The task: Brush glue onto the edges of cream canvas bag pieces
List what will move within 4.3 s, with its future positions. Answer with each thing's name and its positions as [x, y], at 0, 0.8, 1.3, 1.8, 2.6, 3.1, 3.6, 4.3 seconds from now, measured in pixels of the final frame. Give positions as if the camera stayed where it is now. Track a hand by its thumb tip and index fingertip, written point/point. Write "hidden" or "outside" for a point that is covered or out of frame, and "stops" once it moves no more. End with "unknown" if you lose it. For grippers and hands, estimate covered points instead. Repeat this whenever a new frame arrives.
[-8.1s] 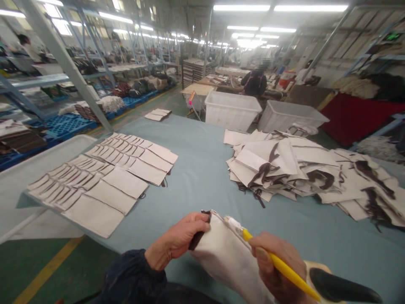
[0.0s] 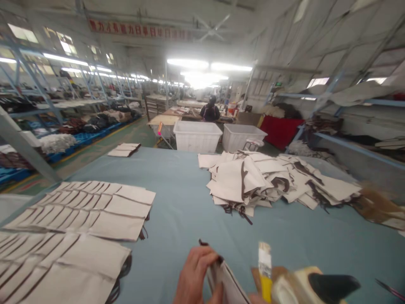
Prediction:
yellow-handled glue brush: hidden hidden [307, 268] [262, 282] [246, 271] [256, 270] outside outside
cream canvas bag with brown trim: [225, 284] [244, 291] [259, 296] outside outside outside [216, 278] [213, 271]

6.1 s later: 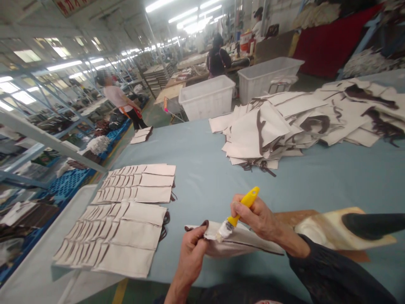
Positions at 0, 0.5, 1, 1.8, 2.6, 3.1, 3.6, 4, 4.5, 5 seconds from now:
yellow-handled glue brush: [238, 214] [245, 209] [230, 265] hidden hidden [253, 185] [269, 198] [265, 220] [271, 238] [250, 263]
cream canvas bag with brown trim: [231, 241] [222, 229] [225, 217] hidden hidden [240, 230] [237, 238] [234, 235] [232, 225] [230, 224]
left hand: [208, 239]/[219, 240] [209, 229]/[216, 219] [215, 227]/[221, 222] unknown
right hand: [228, 203]/[234, 220] [234, 205]/[234, 218] [219, 256]/[215, 262] unknown

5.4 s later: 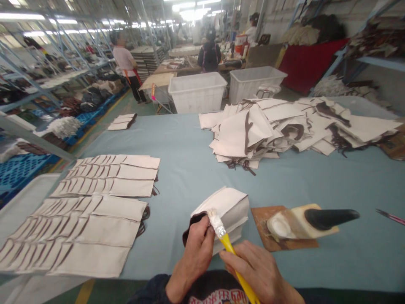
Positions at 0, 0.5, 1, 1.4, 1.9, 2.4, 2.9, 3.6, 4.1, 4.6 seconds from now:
yellow-handled glue brush: [233, 256] [255, 255] [241, 266] [255, 236] [233, 216] [234, 212] [217, 230] [228, 212] [235, 209] [236, 205]
cream canvas bag with brown trim: [220, 218] [213, 211] [215, 217] [221, 221] [222, 228] [222, 239] [223, 228] [216, 228] [216, 231] [215, 230]
left hand: [215, 223]/[221, 230] [210, 226]/[214, 233] [211, 230]/[216, 237] [211, 220]/[214, 221] [215, 219]/[217, 211] [216, 224]/[221, 213] [211, 222]/[215, 213] [210, 221]/[214, 210] [211, 221]/[214, 209] [211, 220]/[213, 205]
right hand: [231, 260]/[220, 257] [247, 253]/[237, 251] [238, 259]/[228, 259] [253, 228]/[243, 235] [241, 205]/[232, 210] [233, 207]/[225, 209] [215, 232]/[205, 233] [232, 206]/[224, 211] [234, 201]/[228, 208] [229, 203]/[224, 208]

